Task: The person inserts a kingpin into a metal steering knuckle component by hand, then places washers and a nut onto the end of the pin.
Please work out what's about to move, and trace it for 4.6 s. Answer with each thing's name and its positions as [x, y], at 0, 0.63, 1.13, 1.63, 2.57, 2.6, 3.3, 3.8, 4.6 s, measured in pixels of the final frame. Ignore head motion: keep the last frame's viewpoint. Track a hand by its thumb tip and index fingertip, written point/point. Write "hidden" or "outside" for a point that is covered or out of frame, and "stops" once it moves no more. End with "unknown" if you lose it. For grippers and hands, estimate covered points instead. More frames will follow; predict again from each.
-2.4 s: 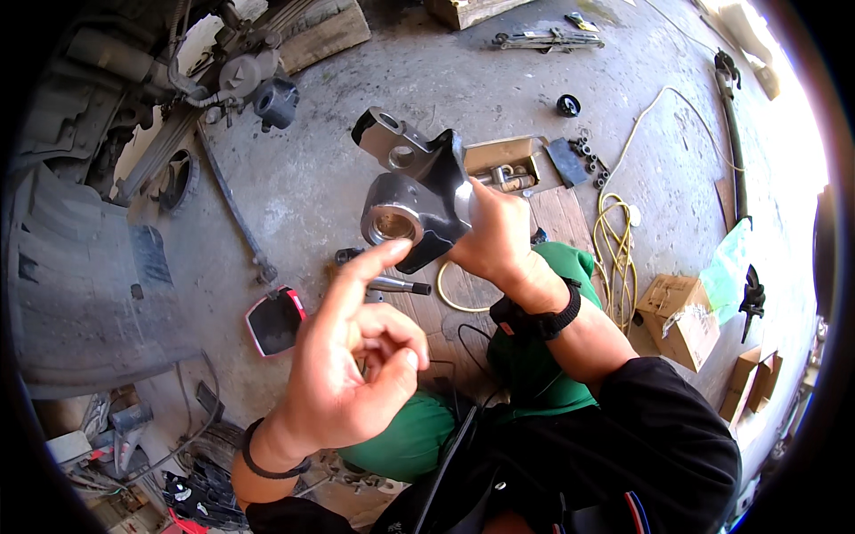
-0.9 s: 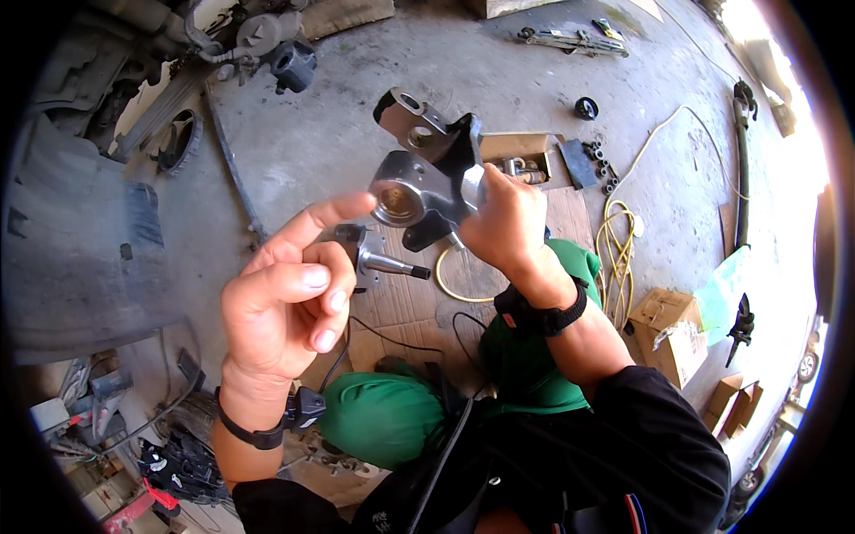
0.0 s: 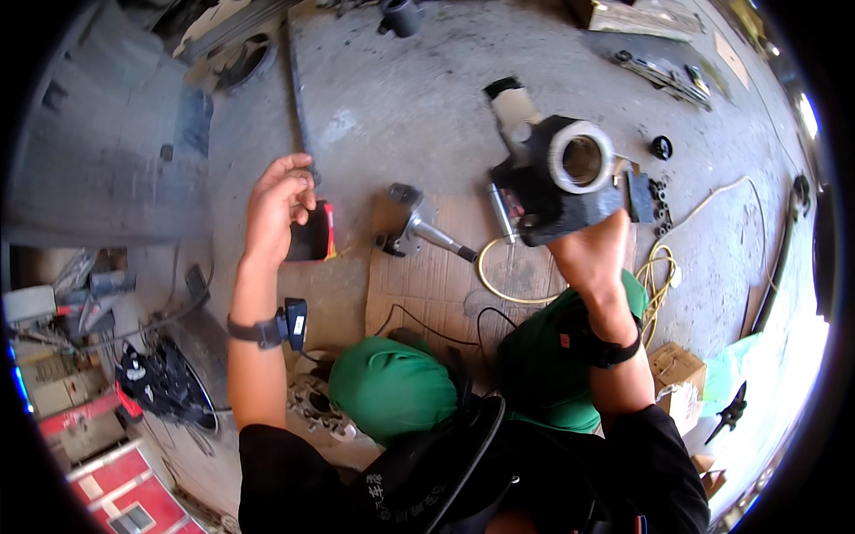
black steel steering knuckle: [550, 171] [565, 173] [542, 173] [533, 176] [504, 165] [506, 164] [517, 155] [510, 155] [500, 161]
left hand: [303, 180]/[309, 161] [331, 215]/[307, 212] [342, 213]/[311, 205] [342, 218]/[328, 199] [431, 239]/[476, 173] [434, 241]/[480, 174] [495, 249]/[495, 166] [406, 200]/[456, 173] [473, 207]/[496, 175]
right hand: [533, 204]/[542, 175] [549, 216]/[558, 180] [536, 213]/[540, 169] [526, 214]/[531, 172] [533, 206]/[542, 183] [535, 204]/[543, 182] [549, 195]/[558, 176] [545, 195]/[553, 178] [531, 194]/[547, 174]

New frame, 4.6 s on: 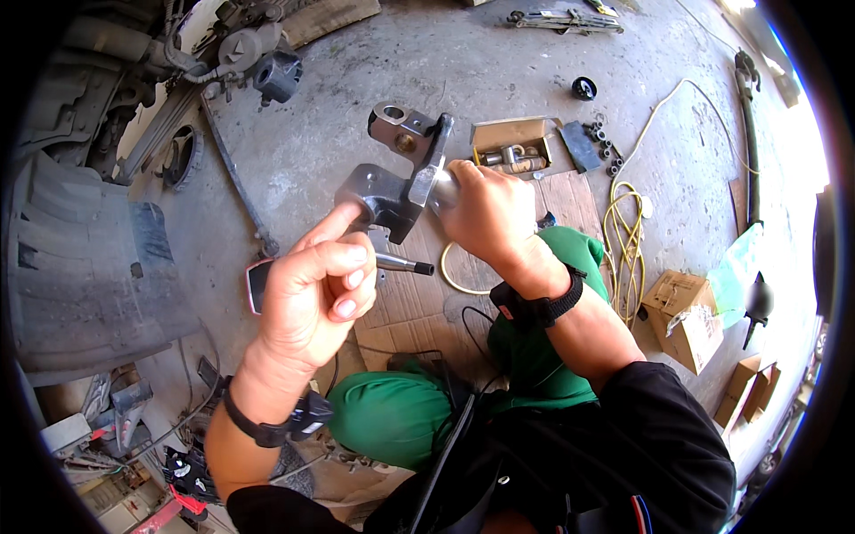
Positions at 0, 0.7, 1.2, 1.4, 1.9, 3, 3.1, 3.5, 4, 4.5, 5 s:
black steel steering knuckle: [406, 179] [412, 173] [404, 181] [411, 174] [425, 184] [460, 158] [458, 160] [461, 168] [453, 214] [448, 196] [441, 193]
left hand: [353, 251]/[380, 206] [343, 263]/[367, 203] [310, 232]/[330, 214] [314, 248]/[346, 211] [351, 245]/[346, 187] [376, 265]/[378, 167] [383, 289]/[384, 179] [294, 277]/[379, 176] [280, 266]/[346, 211] [348, 267]/[354, 246] [295, 227]/[319, 228]
right hand: [447, 198]/[455, 173] [453, 193]/[459, 172] [453, 195]/[456, 176] [461, 197]/[461, 180] [422, 212]/[423, 187] [513, 233]/[486, 232] [511, 235]/[483, 234] [492, 246]/[475, 232] [460, 267]/[442, 235] [472, 281]/[473, 278] [466, 272]/[465, 270]

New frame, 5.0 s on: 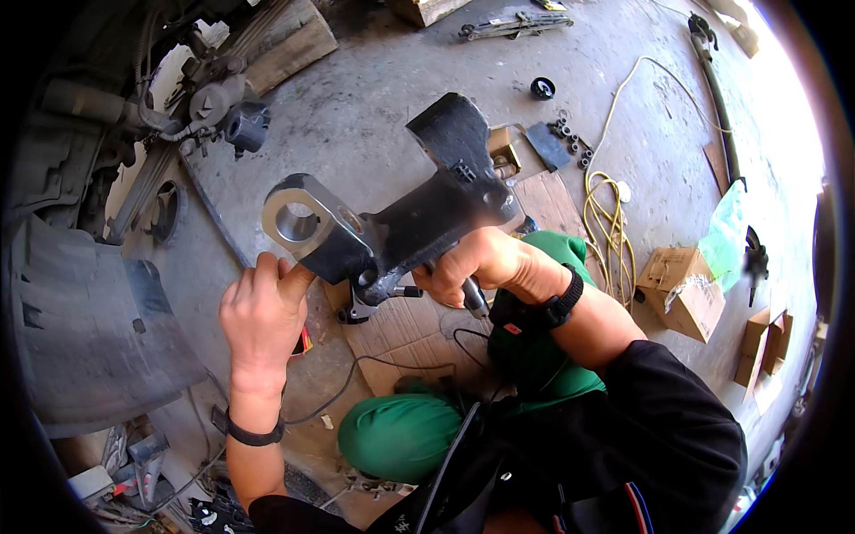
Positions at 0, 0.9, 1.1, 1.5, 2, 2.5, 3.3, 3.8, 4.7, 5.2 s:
black steel steering knuckle: [407, 216] [406, 219] [396, 228] [389, 230] [393, 222] [391, 220] [387, 218] [388, 208] [425, 170] [449, 145]
steel kingpin: [386, 260] [386, 260] [386, 260] [386, 260] [386, 260] [386, 260] [386, 260] [386, 260] [386, 260] [429, 239]
left hand: [281, 266]/[303, 265] [296, 313]/[332, 230] [290, 305]/[326, 233] [322, 302]/[324, 241] [357, 317]/[359, 238] [337, 296]/[390, 218] [326, 320]/[303, 248] [359, 327]/[350, 253] [245, 291]/[240, 247] [430, 232]/[399, 236]
right hand: [443, 286]/[441, 284] [427, 277]/[418, 269] [407, 268]/[393, 233] [390, 264]/[380, 230] [394, 250]/[405, 225] [393, 252]/[406, 229] [423, 232]/[430, 220] [431, 221]/[436, 209] [430, 223]/[433, 223] [463, 192]/[450, 184]

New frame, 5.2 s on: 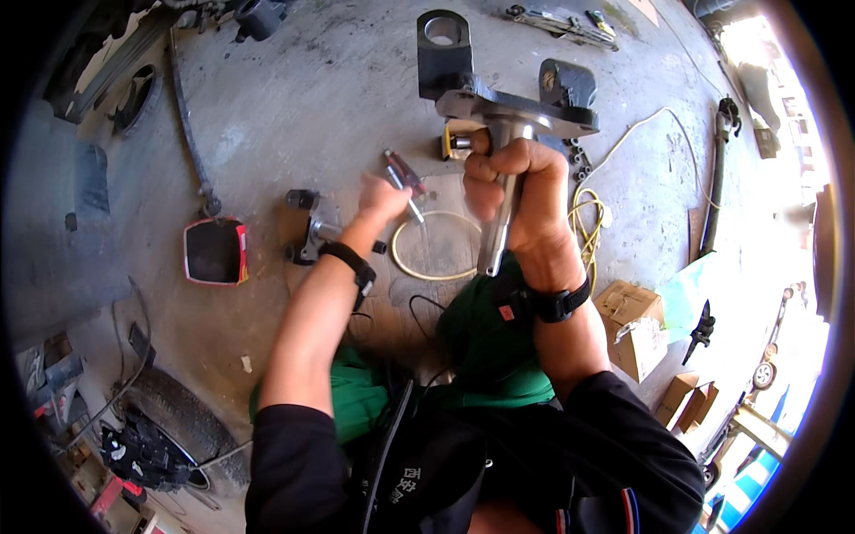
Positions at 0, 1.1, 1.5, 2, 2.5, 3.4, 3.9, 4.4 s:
black steel steering knuckle: [505, 104] [490, 110] [471, 141] [423, 155] [407, 178] [414, 165] [415, 176] [404, 140]
steel kingpin: [405, 195] [316, 141] [273, 176] [262, 180] [259, 197] hidden hidden hidden
left hand: [409, 188]/[374, 183] [270, 210]/[259, 95] [228, 231]/[223, 129] [249, 194]/[233, 128] [272, 191]/[269, 160] [316, 151]/[287, 117] [307, 162]/[295, 149] [311, 157]/[288, 127]
right hand: [501, 159]/[487, 145] [520, 187]/[489, 174] [483, 225]/[447, 198] [434, 240]/[430, 229] [420, 253]/[412, 227] [422, 254]/[402, 193] [428, 252]/[412, 187] [411, 235]/[414, 234]

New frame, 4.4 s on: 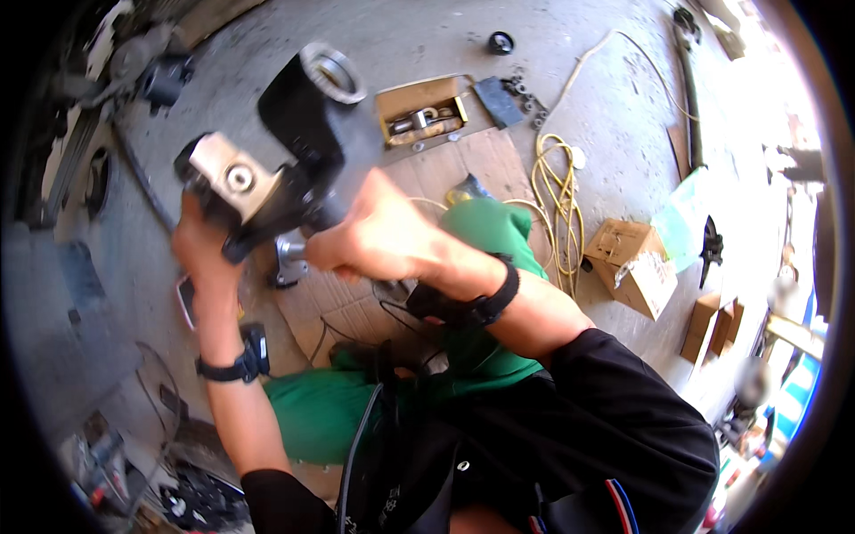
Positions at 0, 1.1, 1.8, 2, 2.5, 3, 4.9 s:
black steel steering knuckle: [287, 167] [329, 162] [292, 236] [322, 229] [366, 228] [371, 216] [374, 271]
left hand: [240, 199]/[213, 181] [243, 176]/[263, 160] [212, 199]/[266, 159] [264, 190]/[300, 167] [323, 187]/[342, 167] [317, 186]/[343, 171] [319, 229]/[355, 221]
right hand: [318, 252]/[326, 249] [319, 229]/[318, 205] [304, 287]/[290, 253] [325, 282]/[314, 254] [365, 278]/[359, 238] [360, 273]/[355, 236] [444, 114]/[445, 110]

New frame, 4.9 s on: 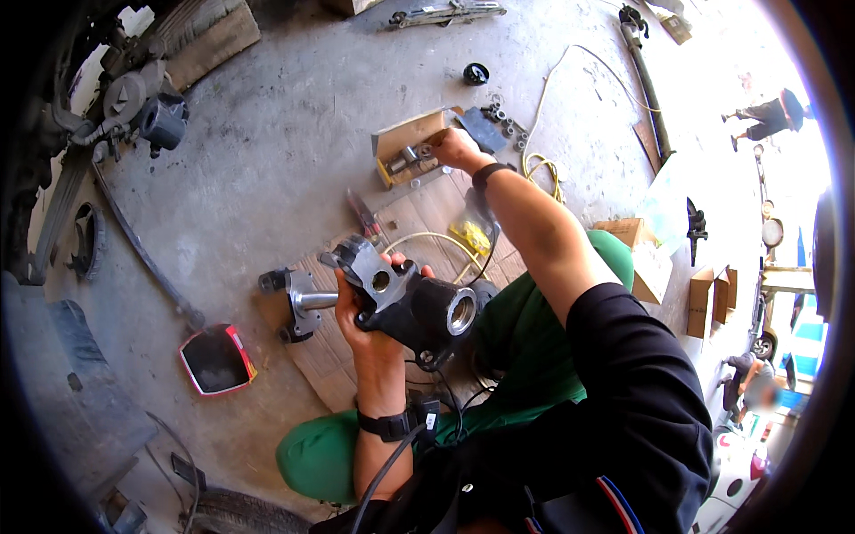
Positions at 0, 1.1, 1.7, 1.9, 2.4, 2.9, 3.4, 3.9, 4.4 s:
black steel steering knuckle: [405, 304] [410, 308] [412, 311] [408, 315] [412, 319] [413, 320] [417, 317] stops
steel kingpin: [330, 259] [328, 266] [326, 269] [324, 274] [324, 277] [323, 279] [332, 273] stops
left hand: [341, 271]/[379, 257] [339, 276]/[382, 262] [337, 280]/[373, 261] [335, 285]/[371, 268] [334, 286]/[373, 268] [332, 290]/[369, 271] [339, 282]/[378, 264] stops
right hand: [432, 148]/[431, 144] [425, 148]/[433, 146] [429, 146]/[432, 144] [427, 145]/[432, 142] [429, 144]/[429, 143] [427, 147]/[428, 144] [397, 168]/[413, 155] [404, 168]/[414, 158] [427, 146]/[430, 142]

